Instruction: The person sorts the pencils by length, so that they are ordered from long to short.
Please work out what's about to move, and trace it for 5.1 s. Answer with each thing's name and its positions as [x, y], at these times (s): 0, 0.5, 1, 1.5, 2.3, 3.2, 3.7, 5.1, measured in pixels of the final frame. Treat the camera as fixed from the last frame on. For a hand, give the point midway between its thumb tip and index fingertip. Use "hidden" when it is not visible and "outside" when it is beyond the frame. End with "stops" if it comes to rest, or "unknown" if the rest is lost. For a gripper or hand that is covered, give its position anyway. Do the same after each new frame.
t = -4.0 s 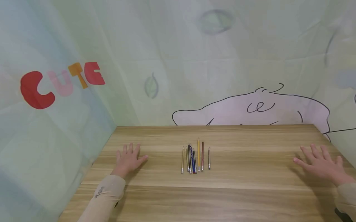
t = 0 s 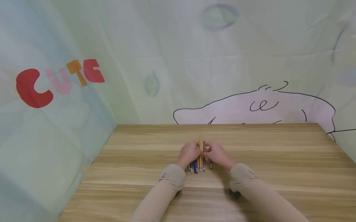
long yellow pencil: [200, 154] [201, 154] [201, 154] [201, 155] [200, 153] [211, 143] [217, 146] [234, 154]
red and black striped pencil: [204, 155] [204, 155] [207, 155] [207, 155] [208, 152] [219, 142] [222, 143] [242, 149]
left hand: [194, 148] [195, 150] [195, 152] [195, 153] [197, 147] [204, 141] [210, 143] [227, 152]
right hand: [195, 149] [195, 154] [197, 156] [198, 157] [198, 150] [211, 141] [215, 143] [234, 146]

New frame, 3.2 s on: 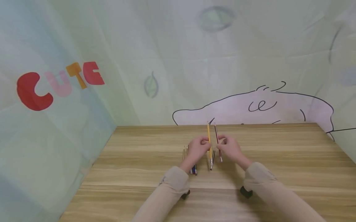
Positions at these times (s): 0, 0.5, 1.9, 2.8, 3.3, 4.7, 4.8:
long yellow pencil: [210, 144] [216, 147] [233, 154] [235, 158] stops
red and black striped pencil: [218, 142] [221, 144] [241, 149] [242, 155] [240, 157] stops
left hand: [203, 142] [209, 144] [226, 153] [228, 156] stops
right hand: [210, 141] [214, 144] [233, 147] [233, 153] [231, 156] stops

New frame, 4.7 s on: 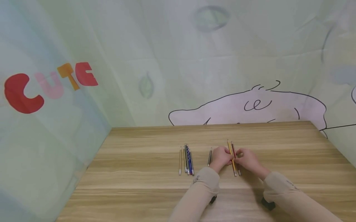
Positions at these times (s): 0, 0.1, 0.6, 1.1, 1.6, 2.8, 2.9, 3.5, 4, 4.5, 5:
left hand: [224, 156] [224, 156] [220, 154] [205, 146] [192, 147] [178, 150] [178, 150] [180, 153] [180, 156] stops
right hand: [228, 157] [228, 157] [229, 156] [228, 148] [224, 144] [201, 146] [198, 148] [183, 153] [181, 154] stops

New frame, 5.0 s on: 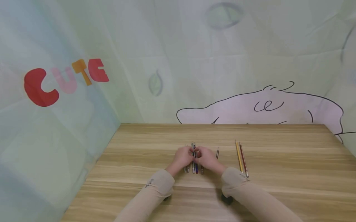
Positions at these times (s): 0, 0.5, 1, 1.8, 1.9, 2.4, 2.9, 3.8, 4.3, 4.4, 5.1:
long black pencil: [193, 158] [193, 158] [194, 159] [194, 159] [193, 160] [193, 158] [194, 152] [204, 154] [210, 157] [211, 157] [221, 159]
blue patterned pencil: [196, 158] [198, 158] [199, 159] [200, 158] [200, 159] [201, 159] [202, 154] [211, 151] [215, 155] [217, 157] [229, 159]
short black pencil: [201, 162] [202, 163] [205, 164] [206, 165] [206, 165] [209, 164] stops
left hand: [187, 154] [187, 155] [189, 155] [189, 157] [189, 157] [188, 154] [188, 150] [198, 150] [203, 153] [204, 153] [214, 156]
right hand: [187, 154] [189, 156] [190, 157] [191, 158] [190, 158] [191, 158] [192, 153] [201, 149] [206, 154] [208, 155] [217, 158]

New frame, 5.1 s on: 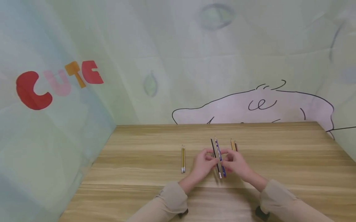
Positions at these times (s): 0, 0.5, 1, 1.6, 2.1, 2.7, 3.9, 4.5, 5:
long black pencil: [216, 158] [225, 160] [235, 158] [242, 156] [243, 156] [244, 155] [245, 158] stops
blue patterned pencil: [221, 158] [229, 159] [244, 160] [253, 159] [255, 159] [257, 159] stops
left hand: [210, 155] [218, 156] [228, 155] [235, 153] [235, 152] [236, 150] [240, 155] stops
right hand: [212, 157] [220, 158] [236, 159] [244, 158] [247, 158] [248, 158] stops

